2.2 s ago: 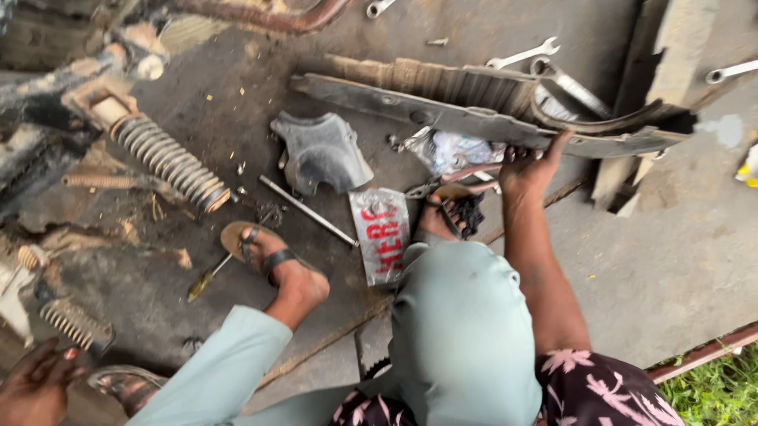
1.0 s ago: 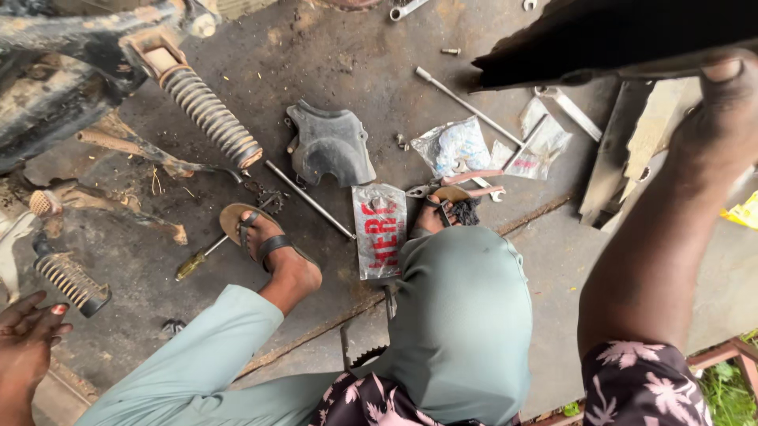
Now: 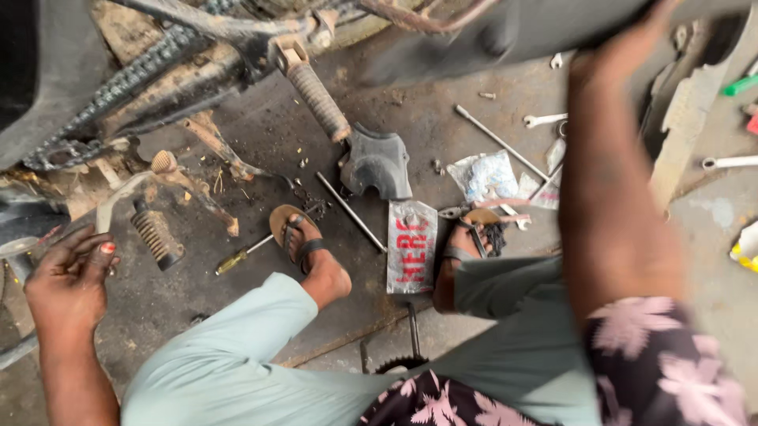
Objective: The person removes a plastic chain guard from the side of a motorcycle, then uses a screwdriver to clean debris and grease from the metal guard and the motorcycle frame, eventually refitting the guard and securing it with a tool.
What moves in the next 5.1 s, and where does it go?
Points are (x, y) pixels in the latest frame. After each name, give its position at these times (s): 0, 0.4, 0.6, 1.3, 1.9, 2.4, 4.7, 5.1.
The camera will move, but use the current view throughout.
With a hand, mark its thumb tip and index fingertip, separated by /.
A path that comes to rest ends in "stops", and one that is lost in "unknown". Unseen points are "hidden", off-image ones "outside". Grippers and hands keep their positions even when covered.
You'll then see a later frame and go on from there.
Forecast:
long dusty chain guard half with smooth channel: (557, 24) (476, 67) (459, 59) (348, 27) (300, 13) hidden (291, 130) (287, 142)
left hand: (108, 247)/(94, 233) (262, 252)/(247, 217) (309, 239)/(300, 203) (189, 152)/(209, 143) (209, 145)/(223, 134) (176, 151)/(184, 123) (268, 158)/(272, 159) (291, 167)/(298, 159)
right hand: (660, 1)/outside (524, 80)/(492, 54) (497, 63)/(461, 42) outside outside outside unknown

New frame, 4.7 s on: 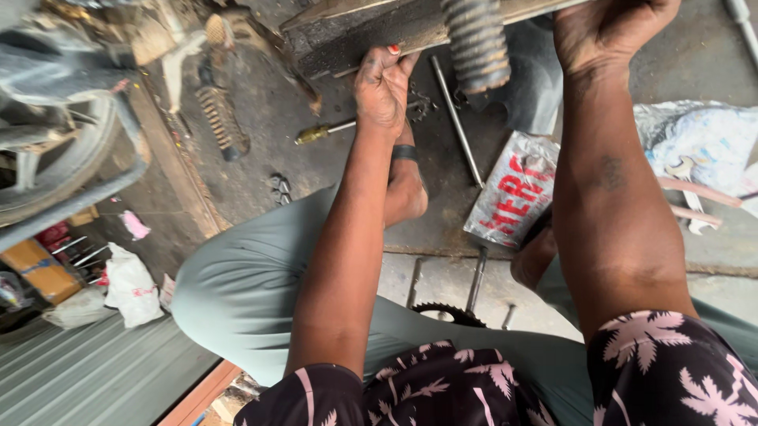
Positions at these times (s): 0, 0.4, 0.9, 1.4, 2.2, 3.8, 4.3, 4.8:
long dusty chain guard half with smooth channel: (426, 24) (421, 35) (423, 27) outside outside outside outside outside
screwdriver with green handle and yellow shaft sleeve: hidden hidden hidden hidden outside hidden (664, 193) (680, 184)
left hand: (389, 55)/(394, 58) (416, 69)/(429, 58) (392, 61)/(363, 35) (403, 51)/(396, 25) (526, 98)/(465, 45) (485, 104)/(502, 107) (703, 178)/(718, 167) (647, 183)/(682, 179)

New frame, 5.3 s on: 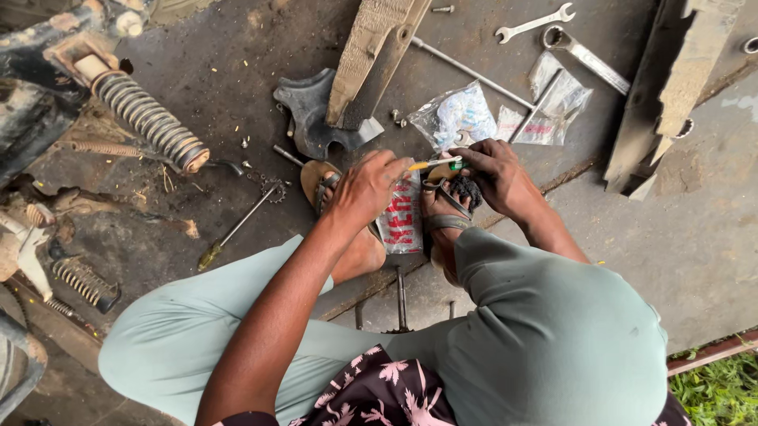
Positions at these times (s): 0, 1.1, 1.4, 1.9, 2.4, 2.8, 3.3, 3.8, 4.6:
screwdriver with green handle and yellow shaft sleeve: (436, 163) (448, 196) (442, 178) (462, 132) (433, 111) (418, 106) (473, 68) (421, 100) (411, 95)
left hand: (388, 174)/(406, 160) (416, 192)/(428, 189) (411, 186)/(427, 170) (367, 105)/(363, 76) (347, 93)/(342, 47) (345, 90)/(343, 45) (343, 91)/(341, 47) (340, 87)/(342, 38) (340, 91)/(338, 42)
right hand: (470, 172)/(456, 150) (456, 202)/(444, 185) (447, 191)/(442, 181) (453, 141)/(459, 129) (434, 116)/(430, 91) (429, 119)/(424, 77) (462, 94)/(465, 76) (436, 110)/(427, 68) (438, 107)/(420, 69)

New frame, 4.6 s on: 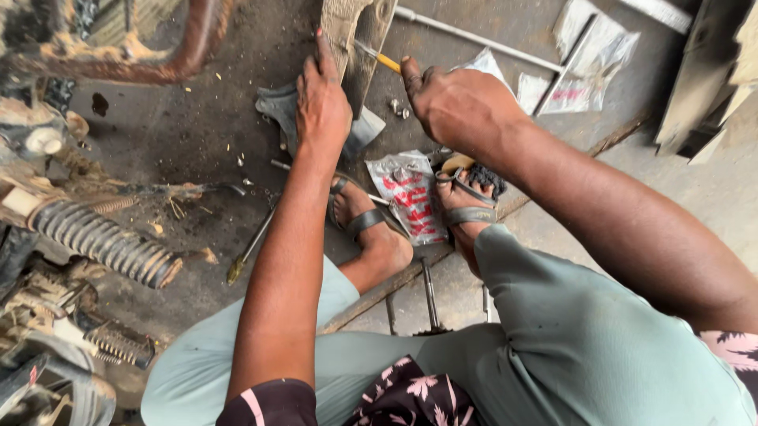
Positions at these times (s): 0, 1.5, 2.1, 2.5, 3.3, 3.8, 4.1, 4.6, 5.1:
long dusty chain guard half with smooth channel: (358, 30) (373, 20) (374, 4) outside outside outside outside (367, 17) (371, 15)
screwdriver with green handle and yellow shaft sleeve: (412, 77) (422, 86) (414, 75) (474, 99) (416, 101) (408, 91) (410, 99) (400, 106) (411, 104)
left hand: (331, 87)/(315, 33) (332, 94)/(318, 36) (331, 91)/(318, 30) (260, 87)/(243, 48) (309, 122)/(279, 68) (318, 113)/(317, 69) (322, 116)/(324, 73) (330, 109)/(336, 64) (330, 114)/(337, 65)
right hand: (444, 101)/(415, 56) (439, 104)/(423, 64) (431, 98)/(420, 60) (473, 126)/(470, 98) (434, 129)/(410, 78) (424, 116)/(403, 70) (426, 115)/(411, 78) (423, 135)/(411, 90) (417, 118)/(404, 90)

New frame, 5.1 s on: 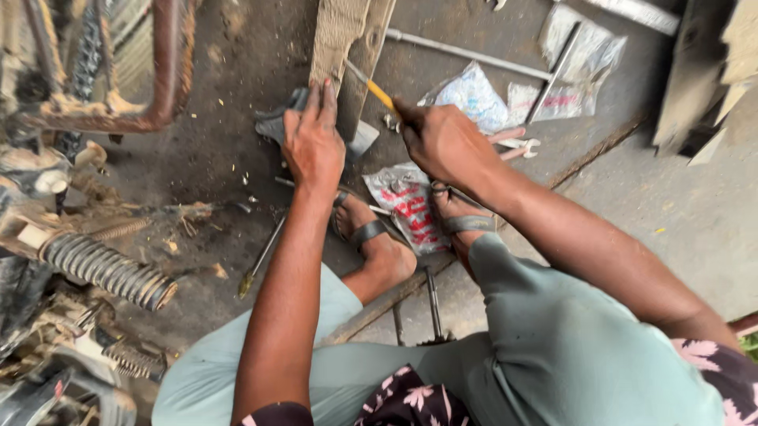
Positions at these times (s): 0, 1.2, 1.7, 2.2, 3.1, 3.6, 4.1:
long dusty chain guard half with smooth channel: (352, 35) (345, 56) (340, 67) (345, 69) (369, 67) (366, 68) (367, 78)
screwdriver with green handle and yellow shaft sleeve: (400, 114) (408, 103) (399, 106) (387, 106) (420, 99) (409, 98) (491, 86)
left hand: (327, 126)/(330, 79) (324, 118)/(327, 74) (320, 113)/(327, 72) (312, 102)/(323, 55) (353, 90)/(354, 41) (357, 88)/(353, 41) (353, 84)/(357, 52)
right hand: (407, 126)/(393, 100) (408, 109)/(392, 84) (400, 117)/(380, 85) (390, 113)/(377, 78) (415, 101)/(415, 66) (407, 102)/(402, 64) (433, 65)/(422, 48)

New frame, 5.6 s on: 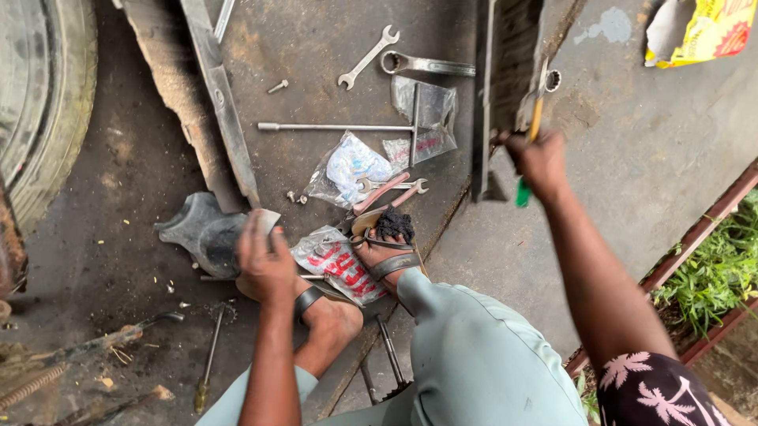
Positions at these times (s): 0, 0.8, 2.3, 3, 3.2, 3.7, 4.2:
long dusty chain guard half with ribbed interior: (512, 59) (462, 101) (461, 110) (474, 104) (454, 111) (461, 116) (491, 133)
screwdriver with green handle and yellow shaft sleeve: (533, 133) (477, 162) (480, 207) (481, 235) (480, 231) (477, 224) (490, 229)
left hand: (273, 230)/(259, 213) (372, 218)/(364, 195) (419, 201)/(419, 176) (399, 187)/(399, 158) (398, 183)/(394, 158) (413, 186)/(410, 181) (432, 194)/(425, 168)
right hand: (506, 136)/(505, 138) (446, 155)/(452, 161) (483, 205)/(480, 181) (478, 233)/(469, 207) (480, 227)/(474, 202) (478, 223)/(475, 197) (485, 226)/(480, 208)

